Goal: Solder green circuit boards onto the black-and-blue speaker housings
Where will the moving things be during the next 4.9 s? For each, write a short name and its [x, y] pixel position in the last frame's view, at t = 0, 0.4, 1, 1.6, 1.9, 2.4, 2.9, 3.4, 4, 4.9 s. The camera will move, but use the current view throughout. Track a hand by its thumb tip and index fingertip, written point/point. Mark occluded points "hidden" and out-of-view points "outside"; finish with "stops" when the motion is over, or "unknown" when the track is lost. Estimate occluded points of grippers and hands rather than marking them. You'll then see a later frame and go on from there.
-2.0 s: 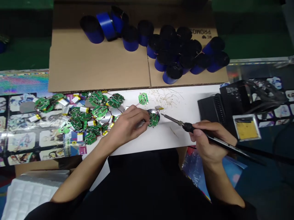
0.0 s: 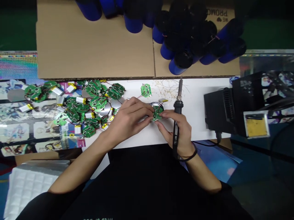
black soldering iron: [177, 121] [177, 119] [204, 128] [193, 157] [191, 156] [196, 163] [207, 151] [203, 139] [179, 120] [181, 114]
black-and-blue speaker housing: [156, 111] [158, 110] [159, 111] [160, 111] [159, 111] [159, 112] [160, 111] [137, 103] outside outside
green circuit board with battery: [157, 113] [160, 111] [162, 113] [164, 113] [163, 113] [163, 114] [164, 112] [137, 99] hidden outside
black-and-blue speaker housing: [180, 62] [180, 62] [180, 62] [180, 62] [180, 62] [180, 62] [180, 62] [180, 62] [180, 62] [160, 98]
green circuit board with battery: [146, 90] [146, 90] [146, 90] [146, 90] [146, 90] [146, 90] [146, 90] [146, 90] [146, 90] [131, 85]
left hand: [152, 116]/[152, 118] [156, 116]/[155, 118] [157, 117]/[157, 117] [159, 116]/[156, 116] [158, 116]/[156, 116] [158, 116]/[156, 116] [157, 117]/[157, 116] [137, 113]/[129, 107] [14, 7]/outside [135, 83]/[129, 83]
right hand: [157, 122]/[162, 114] [160, 119]/[161, 112] [192, 127]/[192, 114] [178, 146]/[182, 142] [177, 145]/[179, 143] [181, 150]/[183, 148] [192, 141]/[201, 139] [192, 135]/[200, 128] [170, 121]/[167, 116] [169, 111]/[167, 109]

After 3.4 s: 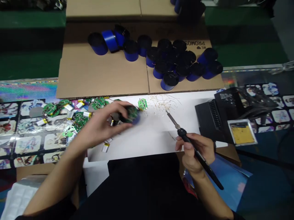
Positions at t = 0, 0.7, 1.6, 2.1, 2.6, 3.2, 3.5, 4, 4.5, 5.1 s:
black soldering iron: [192, 147] [171, 130] [172, 124] [167, 126] [181, 127] [162, 130] [157, 129] [164, 125] [163, 127] [185, 131]
black-and-blue speaker housing: [131, 116] [43, 58] [19, 60] stops
green circuit board with battery: [132, 113] hidden [26, 55] stops
black-and-blue speaker housing: [170, 81] [170, 81] [155, 111] [143, 125] [145, 125] stops
green circuit board with battery: [142, 104] [142, 104] [129, 101] [147, 120] [162, 124] [149, 129] [146, 129] [145, 129] [145, 127] [147, 126]
left hand: [133, 124]/[127, 119] [50, 53]/[30, 51] [132, 99]/[127, 100] [149, 120]/[139, 122] [143, 134]/[149, 122] [145, 124]/[145, 121] [143, 124]/[142, 123] [144, 126]/[144, 126] [143, 125]/[142, 126] [142, 130]/[143, 132]
right hand: [183, 143]/[189, 137] [164, 130]/[160, 126] [162, 122]/[159, 120] [146, 131]/[153, 125] [159, 133]/[169, 122] [150, 135]/[150, 128] [146, 135]/[145, 128] [147, 127]/[153, 120] [147, 127]/[151, 123] [178, 131]/[179, 117]

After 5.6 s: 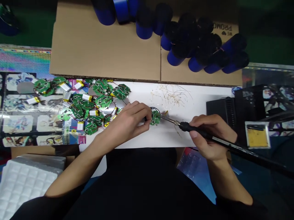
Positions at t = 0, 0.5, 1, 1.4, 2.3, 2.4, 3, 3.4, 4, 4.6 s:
black soldering iron: [204, 134] [199, 137] [198, 137] [197, 134] [187, 131] [177, 129] [191, 130] [199, 162] [187, 163] [188, 163]
left hand: [149, 119]/[150, 122] [149, 119]/[150, 122] [149, 119]/[151, 122] [148, 118]/[150, 122] [149, 119]/[150, 122] [150, 120]/[151, 122] [149, 117]/[151, 122] [150, 116]/[151, 125] [150, 114]/[150, 123] [150, 113]/[150, 122]
right hand: [187, 130]/[191, 125] [181, 135]/[183, 131] [181, 135]/[181, 130] [182, 133]/[181, 129] [172, 130]/[171, 119] [161, 129]/[162, 121] [181, 129]/[182, 116] [186, 155]/[192, 147] [173, 152]/[175, 146] [175, 152]/[177, 147]

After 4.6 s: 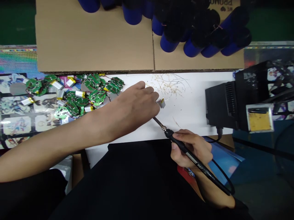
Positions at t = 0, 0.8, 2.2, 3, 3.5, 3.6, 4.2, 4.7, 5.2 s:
black soldering iron: [186, 151] [207, 126] [198, 111] [134, 112] [162, 102] [166, 100] [154, 100] [230, 94] [186, 103]
black-and-blue speaker housing: hidden [153, 107] outside outside stops
green circuit board with battery: hidden [156, 107] outside outside stops
black-and-blue speaker housing: [89, 5] [89, 5] [89, 5] [52, 25] [133, 132] [140, 125] [130, 127] [139, 119] [139, 119]
green circuit board with battery: hidden hidden hidden hidden [112, 94] [112, 94] [114, 103] [146, 81] [156, 102]
left hand: [144, 104]/[146, 114] [145, 107]/[145, 113] outside [47, 23]/outside [134, 140]/[139, 124] [140, 131]/[147, 119] [130, 133]/[139, 124] [154, 99]/[148, 72] [157, 99]/[153, 83]
right hand: [173, 142]/[174, 136] [195, 116]/[200, 114] [190, 107]/[192, 98] [127, 116]/[120, 109] [149, 104]/[146, 98] [152, 103]/[150, 96] [143, 105]/[139, 101] [180, 98]/[208, 90] [156, 115]/[167, 105]

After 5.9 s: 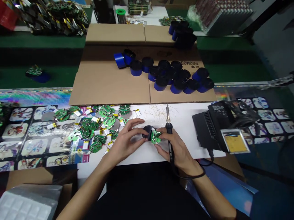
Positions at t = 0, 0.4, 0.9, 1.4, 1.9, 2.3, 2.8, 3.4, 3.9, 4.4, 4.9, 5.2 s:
black soldering iron: [170, 137] [160, 137] [165, 133] [165, 134] [164, 135] [181, 143] [184, 147] [179, 150] [179, 150] [182, 147] [164, 136] [164, 136]
green circuit board with battery: [156, 136] [147, 137] [147, 138] [147, 139] [147, 137] [148, 136] [148, 136] [147, 135] [148, 135] [148, 136] [148, 133] [149, 134]
left hand: [147, 138]/[148, 134] [146, 133]/[144, 132] [148, 136]/[148, 136] [147, 135]/[146, 136] [146, 135]/[145, 137] [143, 139]/[144, 141] [144, 138]/[143, 141] [144, 137]/[143, 141] [143, 137]/[143, 141] [143, 137]/[143, 141] [146, 137]/[147, 139] [147, 138]/[148, 139]
right hand: [158, 145]/[157, 137] [150, 144]/[147, 137] [149, 133]/[153, 128] [149, 135]/[154, 128] [148, 136]/[153, 131] [173, 140]/[168, 132] [174, 146]/[175, 142] [169, 148]/[169, 145] [169, 149]/[169, 145] [173, 144]/[170, 135] [153, 140]/[152, 134] [153, 141]/[152, 134]

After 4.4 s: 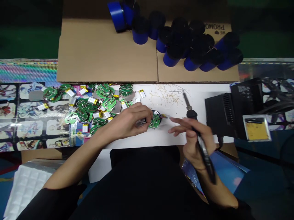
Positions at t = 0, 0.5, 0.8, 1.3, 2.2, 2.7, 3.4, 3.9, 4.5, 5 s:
black soldering iron: [198, 134] [174, 121] [174, 121] [204, 148] [186, 161] [188, 161] [203, 146] [189, 138] [180, 60] [170, 126]
black-and-blue speaker housing: [155, 118] [155, 115] [156, 115] [159, 115] [159, 116] [159, 116] [159, 115] [126, 98] [21, 39] [11, 33]
green circuit board with battery: [155, 121] [156, 117] [158, 118] [159, 119] [159, 119] [159, 119] [159, 118] [123, 95] [9, 27] [4, 24]
black-and-blue speaker housing: [172, 56] [172, 56] [172, 56] [172, 56] [172, 56] [172, 56] [172, 56] [172, 56] [171, 57] [153, 118]
left hand: [149, 122]/[149, 126] [153, 122]/[153, 123] [153, 123]/[154, 124] [152, 121]/[152, 125] [153, 122]/[151, 125] [152, 121]/[151, 125] [153, 123]/[152, 124] [122, 107]/[115, 104] [40, 39]/[38, 37] [125, 93]/[125, 94]
right hand: [185, 130]/[184, 120] [160, 125]/[159, 118] [160, 126]/[160, 119] [192, 142]/[199, 137] [172, 149]/[174, 149] [173, 150]/[175, 149] [187, 137]/[202, 136] [176, 132]/[175, 129] [173, 63]/[169, 57] [161, 126]/[156, 127]

